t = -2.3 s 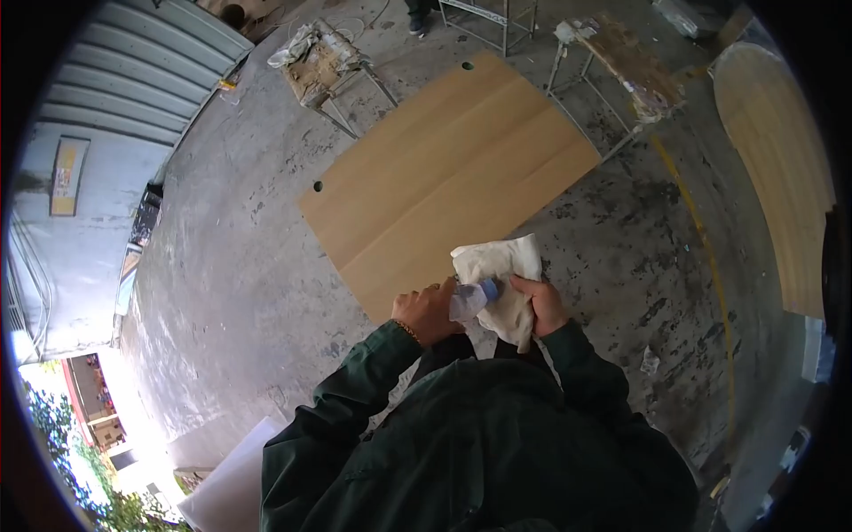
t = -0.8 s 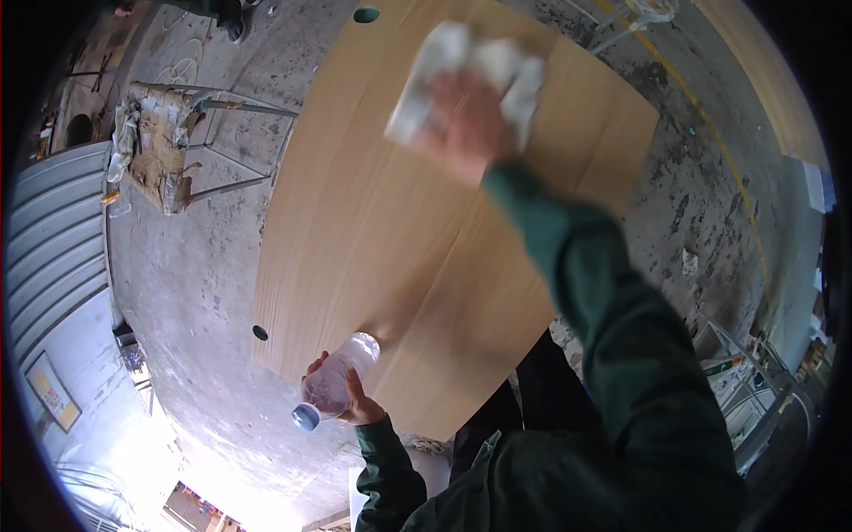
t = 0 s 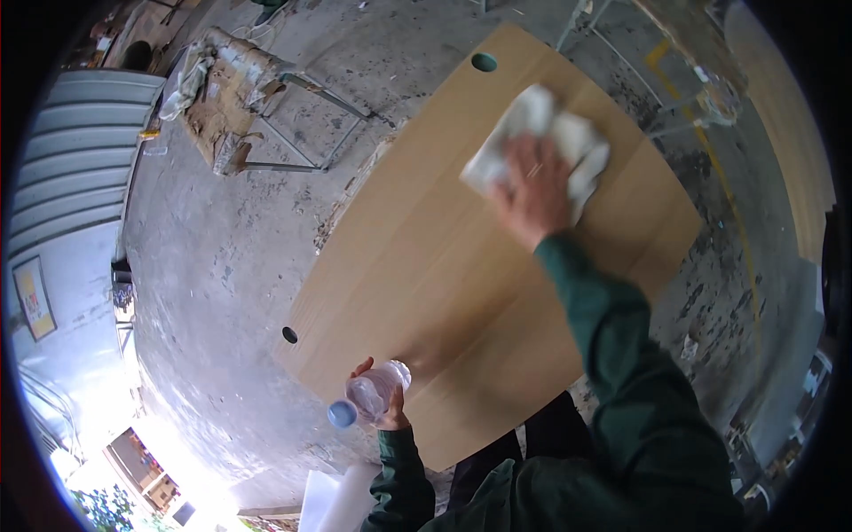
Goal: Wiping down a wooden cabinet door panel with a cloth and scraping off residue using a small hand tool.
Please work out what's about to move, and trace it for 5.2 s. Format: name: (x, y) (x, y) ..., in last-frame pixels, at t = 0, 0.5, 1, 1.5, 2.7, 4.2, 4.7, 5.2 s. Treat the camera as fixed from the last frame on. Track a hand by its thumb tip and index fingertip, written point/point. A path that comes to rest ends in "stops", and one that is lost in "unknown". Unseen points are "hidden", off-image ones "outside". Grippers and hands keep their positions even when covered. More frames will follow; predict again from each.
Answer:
clear plastic bottle with blue cap: (373, 391) (379, 361) (390, 367) (380, 372) (360, 354) (361, 351) (360, 343) (350, 339)
white cloth: (538, 153) (509, 72) (468, 87) (515, 36) (551, 339) (558, 110) (669, 193) (621, 306)
left hand: (399, 384)/(353, 372) (403, 354)/(351, 341) (423, 329)/(381, 325) (417, 334)/(377, 327) (399, 322)/(363, 314) (402, 321)/(366, 311) (404, 314)/(368, 305) (400, 312)/(365, 304)
right hand: (497, 183)/(511, 144) (472, 85)/(488, 55) (446, 116)/(445, 89) (486, 41)/(491, 22) (517, 370)/(527, 340) (516, 143)/(521, 113) (629, 196)/(647, 172) (588, 326)/(604, 303)

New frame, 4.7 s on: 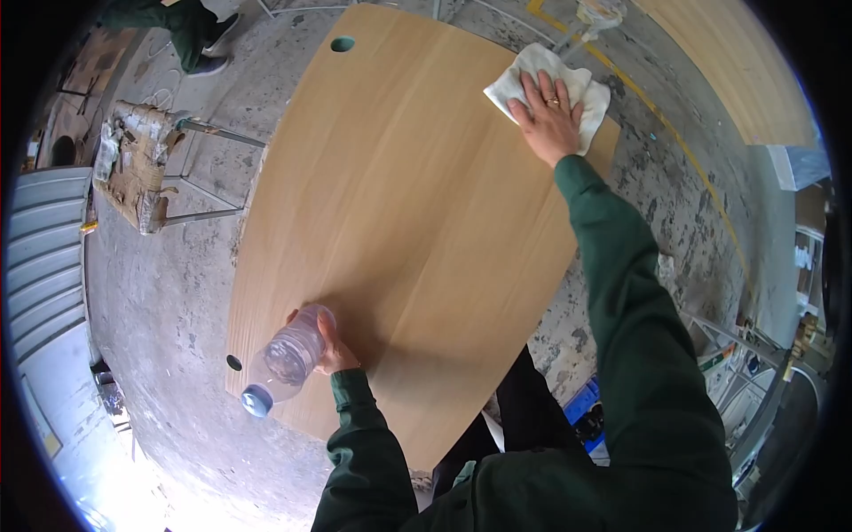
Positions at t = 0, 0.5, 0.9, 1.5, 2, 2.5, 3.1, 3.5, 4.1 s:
clear plastic bottle with blue cap: (290, 356) (279, 355) (278, 358) (334, 440) (399, 484) (375, 512) (350, 506) (331, 503) (342, 403)
white cloth: (549, 96) (548, 230) (516, 258) (459, 113) (265, 383) (439, 441) (284, 382) (465, 188) (566, 149)
left hand: (321, 314)/(289, 318) (317, 313)/(285, 318) (312, 316)/(282, 320) (341, 400)/(313, 401) (398, 463)/(376, 464) (368, 488)/(358, 486) (350, 481)/(328, 482) (336, 474)/(310, 471) (378, 367)/(335, 361)
right hand: (506, 116)/(518, 87) (522, 264)/(529, 233) (495, 305)/(503, 271) (427, 128)/(428, 96) (289, 411)/(265, 405) (459, 459)/(437, 460) (302, 406)/(273, 395) (440, 210)/(448, 175) (540, 164)/(555, 134)

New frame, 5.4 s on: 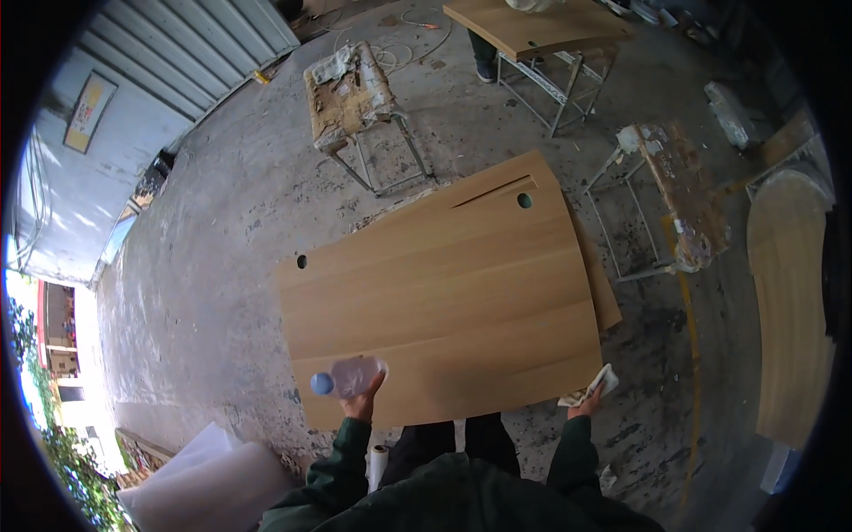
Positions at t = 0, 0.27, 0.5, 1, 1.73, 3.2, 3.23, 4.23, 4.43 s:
clear plastic bottle with blue cap: (351, 378) (306, 404) (282, 403) (255, 391) (213, 392) (166, 378) (162, 376) (124, 374) (124, 394)
white cloth: (591, 387) (480, 429) (466, 419) (472, 421) (507, 418) (452, 245) (451, 240) (445, 231) (472, 273)
wooden panel with two round holes: (446, 309) (437, 308) (441, 314) (438, 320) (430, 331) (318, 277) (318, 276) (315, 278) (334, 312)
left hand: (381, 377)/(359, 362) (336, 404)/(316, 388) (314, 404)/(295, 386) (284, 392)/(266, 371) (241, 387)/(224, 367) (188, 389)/(165, 338) (182, 387)/(161, 332) (141, 383)/(135, 341) (142, 405)/(136, 363)
right hand: (599, 383)/(588, 374) (498, 418)/(487, 409) (480, 406)/(467, 395) (486, 406)/(479, 395) (517, 403)/(500, 388) (457, 176)/(434, 193) (453, 169)/(430, 187) (446, 157)/(434, 174) (475, 185)/(459, 204)

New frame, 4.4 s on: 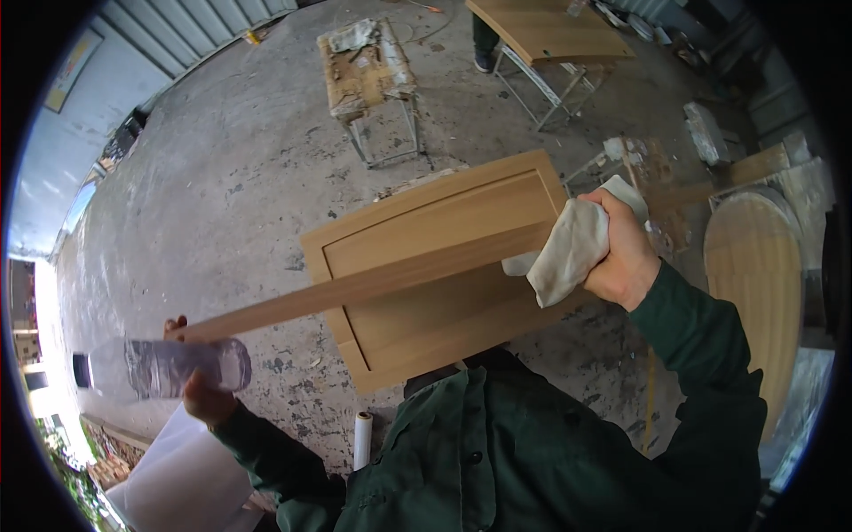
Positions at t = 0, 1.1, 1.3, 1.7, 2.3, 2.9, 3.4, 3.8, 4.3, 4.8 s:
clear plastic bottle with blue cap: (162, 368) (241, 419) (235, 385) (235, 381) (233, 322) (265, 232) (279, 241) (276, 261) (412, 276) (473, 290)
white cloth: (575, 243) (580, 276) (564, 253) (614, 251) (598, 183) (589, 155) (574, 172) (572, 189) (477, 244) (484, 245)
wooden panel with two round holes: (439, 266) (472, 305) (457, 291) (472, 289) (442, 270) (455, 253) (449, 273) (454, 265) stops
left hand: (191, 379)/(175, 328) (267, 431)/(233, 391) (259, 397)/(238, 364) (273, 387)/(263, 347) (264, 335)/(241, 308) (269, 237)/(277, 233) (300, 238)/(294, 233) (309, 257)/(293, 248) (433, 301)/(402, 271) (484, 325)/(455, 282)
right hand: (585, 193)/(572, 201) (580, 224)/(568, 240) (565, 202)/(550, 218) (619, 214)/(610, 217) (630, 166)/(621, 167) (571, 143)/(576, 149) (573, 172)/(587, 181) (584, 180)/(581, 180) (486, 234)/(474, 231) (492, 233)/(475, 237)

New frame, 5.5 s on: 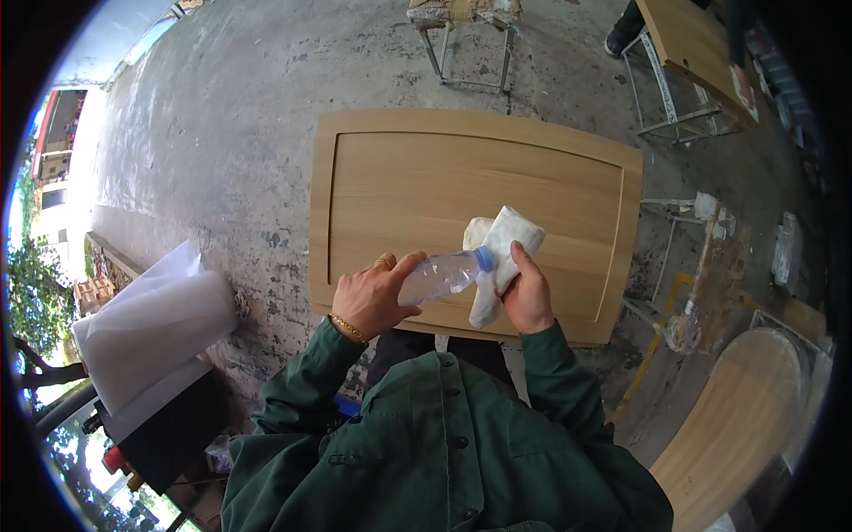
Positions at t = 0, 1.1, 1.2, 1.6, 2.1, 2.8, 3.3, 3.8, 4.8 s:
clear plastic bottle with blue cap: (438, 278) (369, 218) (364, 223) (373, 227) (336, 231) (327, 217) (329, 212) (335, 205) (343, 200)
white cloth: (501, 255) (456, 121) (415, 126) (620, 171) (537, 147) (567, 129) (639, 169) (609, 333) (626, 198)
left hand: (415, 313)/(419, 257) (398, 219)/(375, 190) (397, 221)/(374, 193) (402, 218)/(380, 194) (371, 222)/(362, 209) (365, 212)/(356, 197) (364, 207)/(357, 192) (373, 205)/(361, 186) (380, 203)/(366, 183)
right hand: (520, 241)/(494, 233) (426, 133)/(446, 115) (393, 151)/(403, 123) (599, 154)/(614, 154) (510, 158)/(521, 139) (550, 143)/(560, 129) (619, 167)/(628, 162) (593, 333)/(608, 325) (610, 197)/(617, 193)

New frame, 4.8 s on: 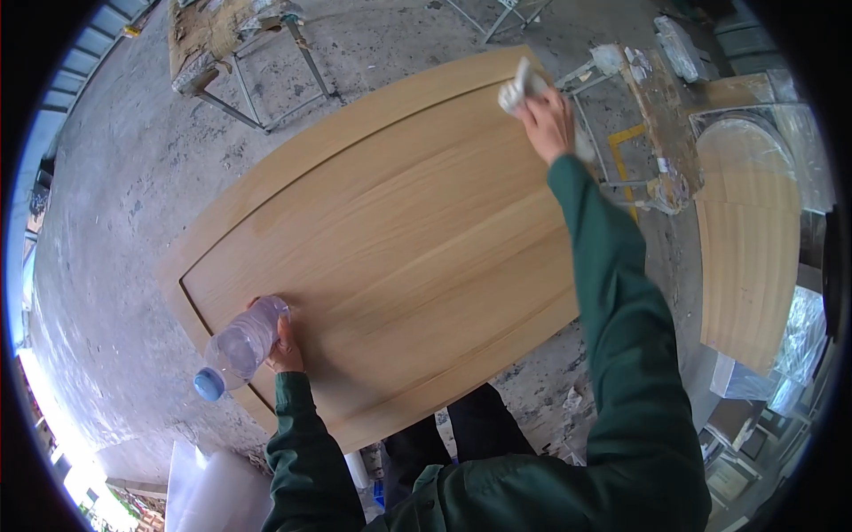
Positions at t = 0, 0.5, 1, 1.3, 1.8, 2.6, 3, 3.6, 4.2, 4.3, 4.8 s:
clear plastic bottle with blue cap: (245, 344) (241, 336) (229, 330) (224, 325) (218, 327) (250, 343) (282, 325) (214, 425) (248, 439) stops
white cloth: (539, 101) (599, 233) (450, 344) (602, 260) (594, 268) (422, 178) (536, 130) (446, 149) (342, 183) (271, 244) (248, 306)
left hand: (282, 317)/(254, 305) (276, 311)/(264, 303) (272, 306)/(257, 300) (270, 304)/(252, 296) (267, 303)/(253, 295) (288, 313)/(256, 302) (307, 304)/(266, 291) (228, 394)/(199, 386) (252, 403)/(235, 401) (250, 402)/(235, 400) (251, 402)/(232, 407)
right hand: (521, 112)/(526, 103) (582, 248)/(589, 240) (460, 361)/(466, 355) (582, 284)/(595, 267) (587, 292)/(600, 277) (417, 202)/(411, 178) (511, 148)/(510, 127) (396, 162)/(412, 136) (315, 192)/(334, 164) (263, 255)/(262, 227) (251, 336)/(238, 311)

